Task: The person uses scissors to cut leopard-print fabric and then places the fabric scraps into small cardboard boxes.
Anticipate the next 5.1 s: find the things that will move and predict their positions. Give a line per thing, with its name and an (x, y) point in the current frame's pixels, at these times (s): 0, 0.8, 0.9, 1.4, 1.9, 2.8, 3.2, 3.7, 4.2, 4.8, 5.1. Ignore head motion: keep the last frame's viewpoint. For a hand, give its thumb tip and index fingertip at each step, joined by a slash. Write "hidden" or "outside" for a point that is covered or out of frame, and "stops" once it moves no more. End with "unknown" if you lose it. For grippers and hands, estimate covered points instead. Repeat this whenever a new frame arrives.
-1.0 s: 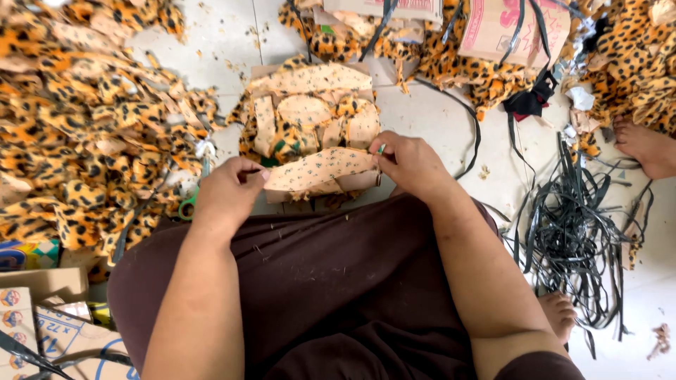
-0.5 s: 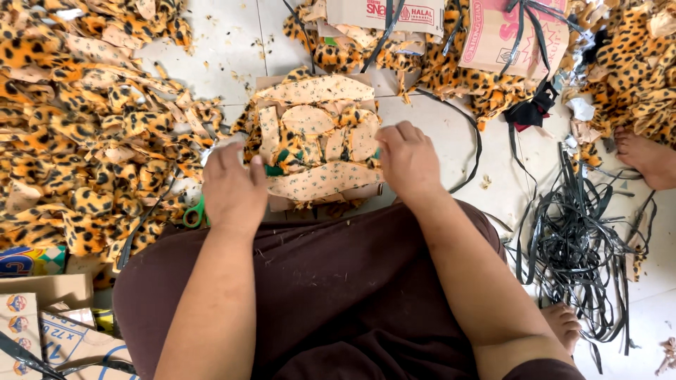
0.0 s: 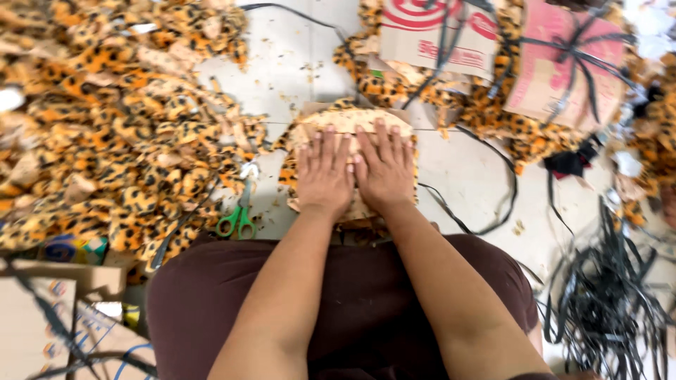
small leopard-print fabric scrap: hidden hidden hidden (230, 94) (325, 84) (332, 142) (333, 142) (335, 142) (335, 142) hidden hidden
narrow leopard-print fabric scrap: hidden hidden hidden hidden hidden (288, 137) (277, 161) (320, 168) (324, 168) hidden hidden
left hand: (351, 166)/(347, 135) (184, 144)/(174, 122) (179, 141)/(173, 118) (185, 87)/(194, 75) (203, 125)/(206, 132) (277, 141)/(279, 146) (293, 141)/(298, 146) (314, 149)/(318, 150) (297, 147)/(289, 155) (335, 180)/(329, 141) (214, 114)/(215, 116)
right hand: (356, 158)/(358, 130) (212, 147)/(200, 127) (207, 149)/(194, 118) (241, 82)/(240, 78) (337, 94)/(334, 95) (349, 141)/(335, 136) (313, 153)/(312, 131) (343, 128)/(347, 125) (351, 169)/(352, 160) (341, 162)/(345, 129) (315, 157)/(312, 129)

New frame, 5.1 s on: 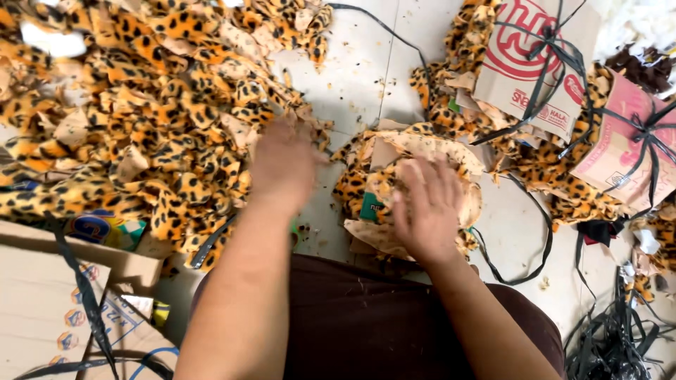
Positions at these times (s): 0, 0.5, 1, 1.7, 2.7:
triangular leopard-print fabric scrap: hidden (291, 130) (392, 146) (425, 178) (425, 178)
left hand: (307, 125)/(297, 123) (292, 117)/(292, 115) (377, 162)/(381, 157) (425, 191)/(432, 158) (210, 94)/(213, 101)
right hand: (395, 190)/(400, 162) (286, 144)/(286, 135) (413, 140)/(415, 131) (452, 190)/(459, 159) (243, 145)/(237, 118)

